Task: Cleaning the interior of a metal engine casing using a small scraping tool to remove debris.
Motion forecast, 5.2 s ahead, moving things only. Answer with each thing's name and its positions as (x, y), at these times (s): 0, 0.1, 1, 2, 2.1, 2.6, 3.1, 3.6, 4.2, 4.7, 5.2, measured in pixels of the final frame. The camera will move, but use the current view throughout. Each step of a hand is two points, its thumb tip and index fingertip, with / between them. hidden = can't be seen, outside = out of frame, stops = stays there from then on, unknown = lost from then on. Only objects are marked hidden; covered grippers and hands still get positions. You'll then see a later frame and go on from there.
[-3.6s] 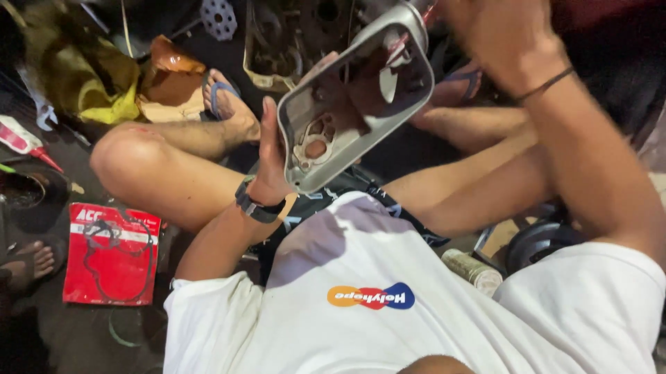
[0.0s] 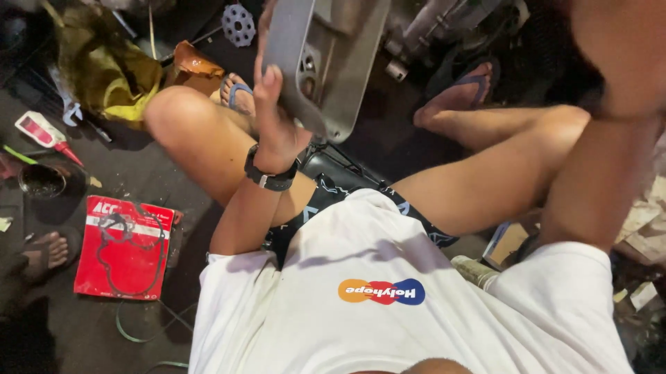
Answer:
silver metal engine casing: (323, 52) (313, 38) (312, 50) (303, 43) (304, 41) (300, 41) (313, 44) (331, 54) (315, 42) (332, 49) (319, 30)
red toothbrush: hidden (572, 6) (371, 39) (377, 31) (354, 73) (342, 82) (372, 47) (339, 52) (355, 18) (341, 60) (336, 41)
left hand: (276, 72)/(278, 6) (259, 51)/(269, 6) (257, 60)/(276, 10) (252, 61)/outside (250, 62)/outside (236, 59)/outside (242, 47)/(269, 1) (272, 50)/(312, 7) (245, 44)/(270, 4) (263, 53)/outside (250, 50)/(276, 6)

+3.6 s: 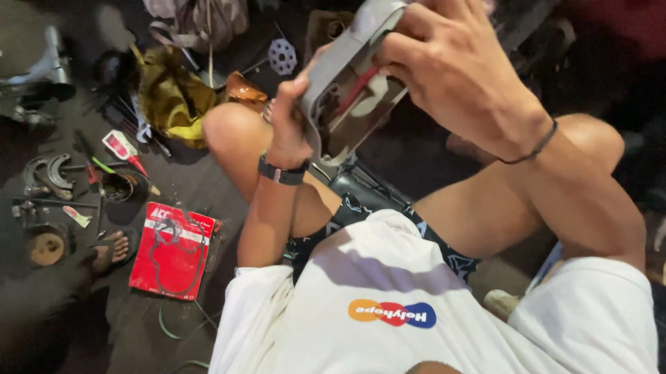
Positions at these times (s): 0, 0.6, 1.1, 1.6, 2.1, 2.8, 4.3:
silver metal engine casing: (356, 83) (343, 72) (357, 79) (346, 61) (294, 57) (229, 48) (258, 40)
red toothbrush: (362, 83) (378, 52) (364, 89) (360, 72) (341, 74) (337, 102) outside
left hand: (301, 82)/(340, 42) (279, 76)/(303, 40) (293, 86)/(339, 35) (283, 82)/(308, 41) (258, 95)/(261, 45) (187, 71)/(210, 35) (210, 75)/(245, 48)
right hand: (385, 69)/(386, 64) (409, 46)/(422, 44) (397, 68)/(389, 69) (392, 59)/(391, 50) (378, 83)/(351, 58) (394, 140)/(348, 105) outside

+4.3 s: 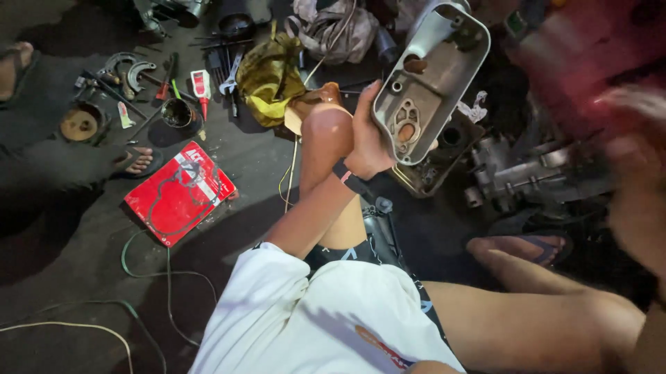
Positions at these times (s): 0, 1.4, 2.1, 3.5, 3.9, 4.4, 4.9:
silver metal engine casing: (430, 85) (454, 180) (466, 149) (459, 177) (459, 184) (460, 182) (450, 185)
red toothbrush: (630, 101) (526, 168) (506, 140) (490, 157) (478, 171) (470, 169) (493, 170)
left hand: (376, 85)/(414, 85) (413, 135)/(429, 155) (415, 124)/(435, 139) (417, 139)/(427, 163) (422, 144)/(435, 159) (419, 144)/(436, 160) (412, 146)/(429, 165)
right hand: (618, 144)/(618, 100) (568, 177)/(546, 130) (582, 105)/(595, 83) (537, 150)/(535, 144) (507, 173)/(508, 164) (522, 163)/(520, 158) (531, 167)/(530, 163)

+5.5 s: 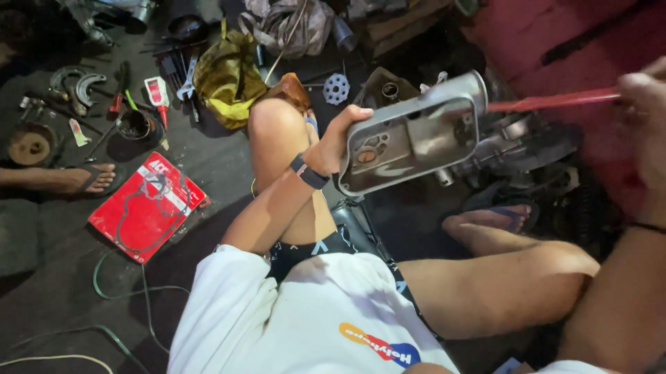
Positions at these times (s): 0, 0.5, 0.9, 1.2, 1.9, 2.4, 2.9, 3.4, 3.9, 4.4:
silver metal engine casing: (411, 137) (418, 42) (434, 69) (422, 80) (415, 92) (412, 95) (400, 106) (396, 126) (405, 117) (423, 106)
red toothbrush: (557, 101) (613, 100) (475, 118) (436, 146) (427, 148) (436, 147) (447, 143) (444, 158) (451, 137) (439, 145)
left hand: (365, 109)/(387, 125) (359, 37)/(399, 41) (388, 77)/(415, 54) (389, 91)/(421, 39) (369, 93)/(393, 52) (380, 91)/(398, 52) (365, 90)/(387, 67) (369, 101)/(384, 101) (363, 92)/(381, 95) (381, 92)/(409, 83)
right hand: (612, 90)/(621, 89) (613, 143)/(622, 103) (525, 160)/(501, 122) (483, 174)/(458, 146) (467, 218)/(445, 138) (477, 208)/(457, 145) (481, 201)/(470, 141) (477, 202)/(460, 160) (483, 187)/(465, 153) (458, 213)/(447, 160)

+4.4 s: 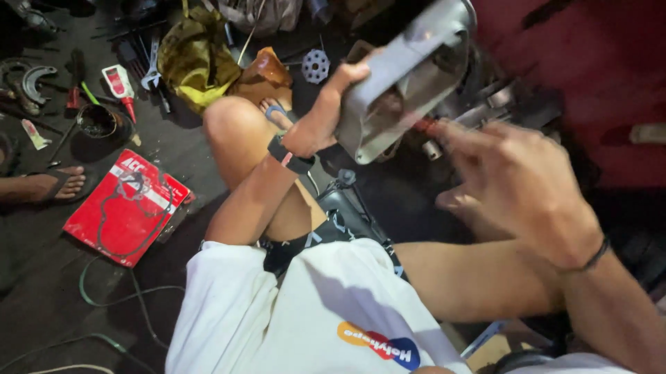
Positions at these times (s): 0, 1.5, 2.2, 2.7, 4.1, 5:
silver metal engine casing: (406, 83) (384, 90) (392, 79) (393, 83) (389, 85) (387, 79)
red toothbrush: (425, 125) (409, 131) (390, 150) (401, 145) (400, 142) (412, 131)
left hand: (360, 71)/(389, 58) (343, 82)/(366, 71) (350, 75)/(369, 75) (352, 81)/(374, 72) (351, 77)/(371, 75) (341, 74)/(363, 81)
right hand: (447, 195)/(434, 140) (443, 162)/(422, 136) (431, 173)/(408, 150) (438, 171)/(415, 147) (437, 165)/(415, 143) (453, 163)/(428, 142)

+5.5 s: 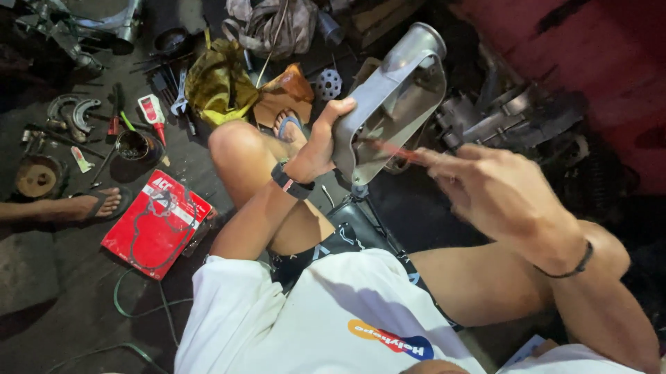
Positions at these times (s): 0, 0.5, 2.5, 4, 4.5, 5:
silver metal engine casing: (391, 109) (392, 106) (368, 60) (391, 93) (393, 96) (394, 84)
red toothbrush: (412, 156) (404, 168) hidden (402, 147) (412, 140) (442, 94)
left hand: (344, 102)/(367, 105) (346, 105)/(369, 108) (318, 63)/(348, 59) (354, 105)/(374, 67) stops

